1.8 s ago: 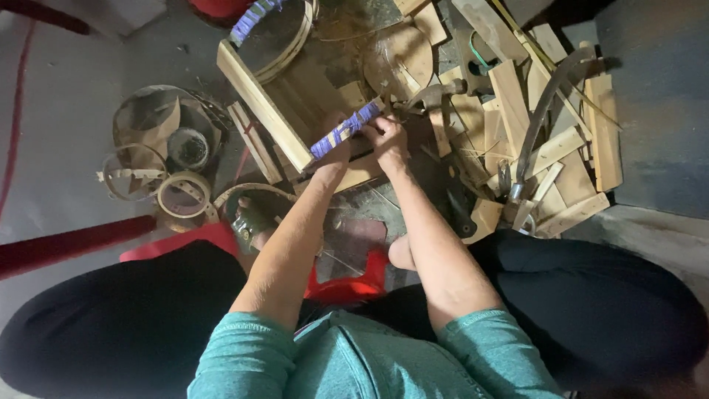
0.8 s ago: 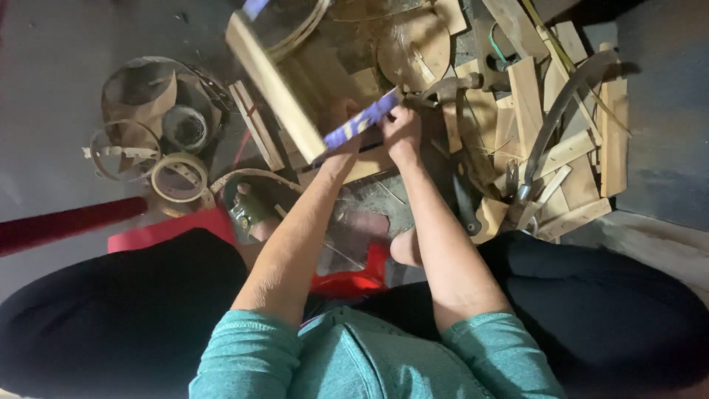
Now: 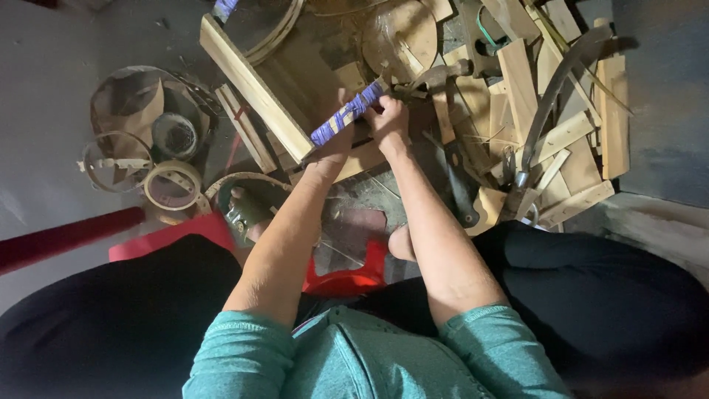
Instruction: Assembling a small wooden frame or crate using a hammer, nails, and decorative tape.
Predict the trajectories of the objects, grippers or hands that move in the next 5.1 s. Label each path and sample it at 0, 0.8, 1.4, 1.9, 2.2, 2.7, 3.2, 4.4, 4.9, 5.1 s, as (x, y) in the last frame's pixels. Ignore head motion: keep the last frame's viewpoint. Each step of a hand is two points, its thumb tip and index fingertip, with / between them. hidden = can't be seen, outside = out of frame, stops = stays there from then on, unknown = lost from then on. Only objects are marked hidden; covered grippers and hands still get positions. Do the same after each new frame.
left hand: (352, 112)/(350, 113) (351, 103)/(353, 99) (352, 104)/(358, 99) (351, 106)/(359, 101) (355, 110)/(361, 108) (353, 108)/(355, 106) (352, 103)/(352, 98) (349, 99)/(334, 74) (292, 109)/(274, 88) (277, 116)/(259, 97)
right hand: (366, 107)/(370, 112) (367, 108)/(370, 113) (363, 110)/(366, 110) (361, 109)/(366, 109) (361, 108)/(366, 108) (361, 103)/(364, 105) (362, 104)/(365, 106) (358, 100)/(365, 101) stops

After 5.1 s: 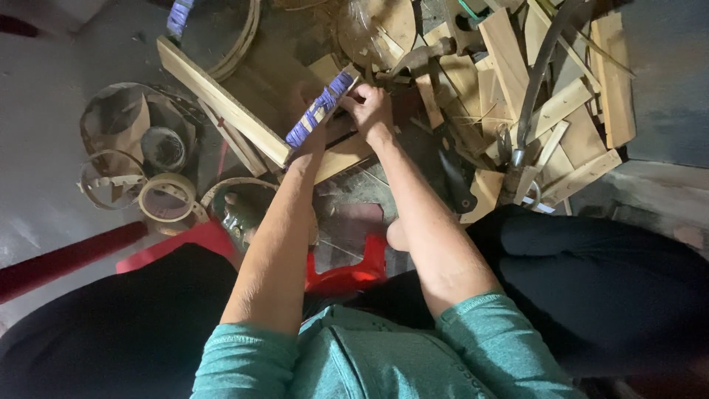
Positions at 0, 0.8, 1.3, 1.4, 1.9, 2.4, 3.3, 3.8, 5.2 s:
wooden frame with purple-wrapped hoops: (259, 80) (259, 83) (264, 79) (263, 76) (266, 73) (271, 72) stops
left hand: (257, 127)/(237, 111) (319, 97)/(302, 85) (323, 97)/(309, 89) (323, 96)/(311, 90) (326, 99)/(327, 95) (344, 111)/(339, 99) (335, 127)/(332, 126) (331, 123)/(332, 127) (342, 126)/(337, 139)
right hand: (339, 97)/(344, 101) (339, 98)/(346, 101) (353, 97)/(351, 107) (351, 100)/(352, 109) (346, 106)/(341, 108) (348, 112)/(346, 117) (349, 104)/(350, 110) (354, 113)/(350, 116) (359, 113)/(358, 115)

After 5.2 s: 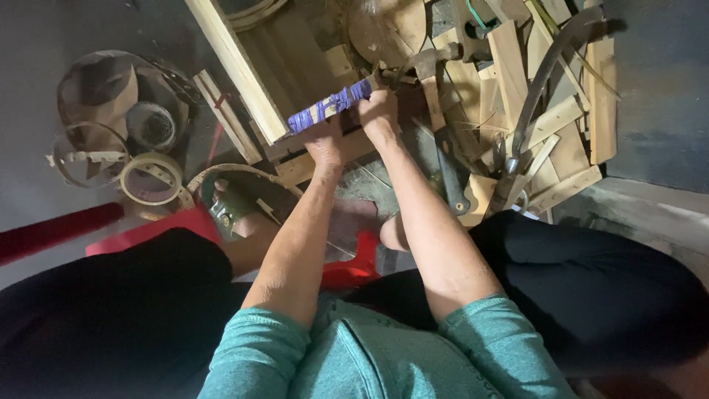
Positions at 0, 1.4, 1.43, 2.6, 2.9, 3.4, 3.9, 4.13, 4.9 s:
wooden frame with purple-wrapped hoops: (282, 51) (288, 52) (288, 52) (298, 52) (299, 47) (306, 40) (313, 37) (312, 37) (297, 48)
claw hammer with black grip: (438, 125) (438, 125) (438, 125) (439, 131) (442, 131) (427, 161) (397, 201) (424, 189) (435, 42)
left hand: (343, 115)/(336, 129) (334, 109)/(333, 128) (335, 108)/(335, 128) (340, 111)/(335, 128) (334, 111)/(336, 120) (342, 116)/(337, 121) (339, 122)/(344, 127) (338, 121)/(343, 129) (329, 123)/(334, 128)
right hand: (363, 104)/(360, 106) (363, 99)/(357, 99) (362, 99)/(358, 99) (417, 102)/(427, 95) (436, 126)/(447, 114) (424, 138)/(413, 140) (385, 193)/(374, 194) (416, 187)/(399, 189) (393, 57)/(409, 60)

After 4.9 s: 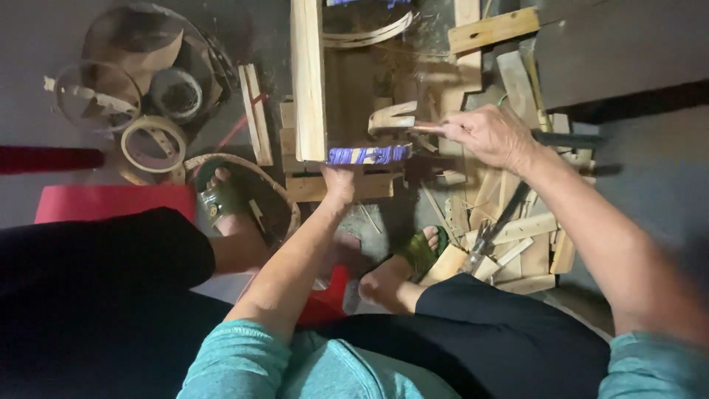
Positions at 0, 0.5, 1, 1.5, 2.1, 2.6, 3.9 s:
right hand: (444, 130)/(454, 137) (436, 132)/(447, 140) (438, 128)/(445, 141) (434, 140)/(435, 147) (449, 133)/(445, 140) (433, 141)/(438, 146) (433, 133)/(443, 140)

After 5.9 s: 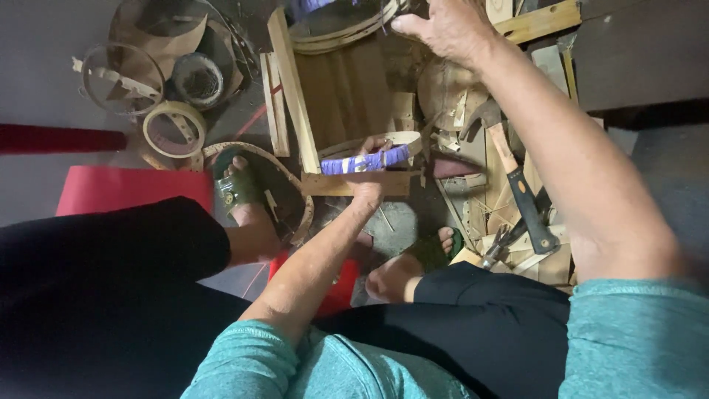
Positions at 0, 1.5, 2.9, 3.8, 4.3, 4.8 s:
wooden frame with purple-wrapped hoops: (341, 91) (430, 98) (423, 91) (426, 93) (431, 92) (439, 88)
claw hammer with black grip: (513, 173) (513, 173) (513, 173) (513, 173) (516, 183) (554, 217)
left hand: (368, 142)/(381, 138) (378, 139)/(381, 142) (378, 128)/(376, 120) (378, 136)/(374, 124) (368, 130)/(369, 131) (373, 132)/(370, 131)
right hand: (392, 24)/outside (503, 138)/(512, 132) (520, 167)/(548, 161) (545, 207)/(564, 203) (504, 203)/(531, 194) (535, 245)/(552, 237)

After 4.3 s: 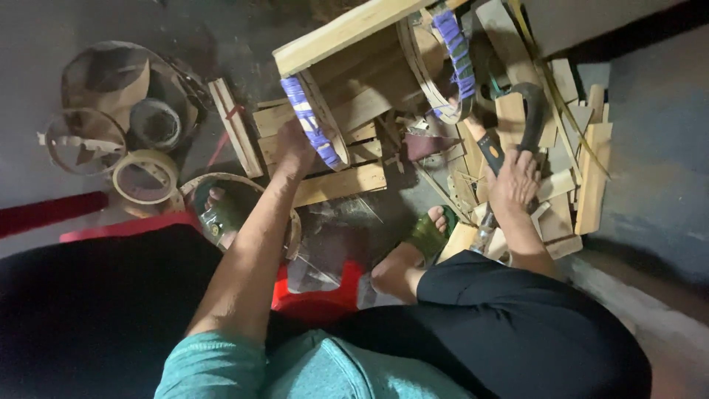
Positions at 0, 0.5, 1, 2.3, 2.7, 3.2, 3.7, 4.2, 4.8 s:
wooden frame with purple-wrapped hoops: (373, 75) (381, 70) (391, 69) (387, 73) (382, 72) (388, 70) (381, 72) (375, 63) (383, 80)
claw hammer with black grip: (490, 144) (530, 169) (594, 182) (369, 196) (372, 195) (374, 188) (378, 192) stops
left hand: (320, 129)/(324, 130) (329, 130)/(327, 129) (333, 130)/(326, 134) (327, 134)/(327, 130) (324, 131)/(325, 134) (324, 126)/(324, 130) (319, 130)/(324, 131) (318, 103)/(303, 90) (311, 91)/(299, 69)
right hand: (485, 166)/(509, 152) (520, 203)/(537, 190) (596, 224)/(599, 230) (384, 210)/(388, 232) (384, 208)/(391, 233) (387, 202)/(393, 230) (391, 207)/(396, 222) (393, 206)/(395, 218) (393, 206)/(392, 218)

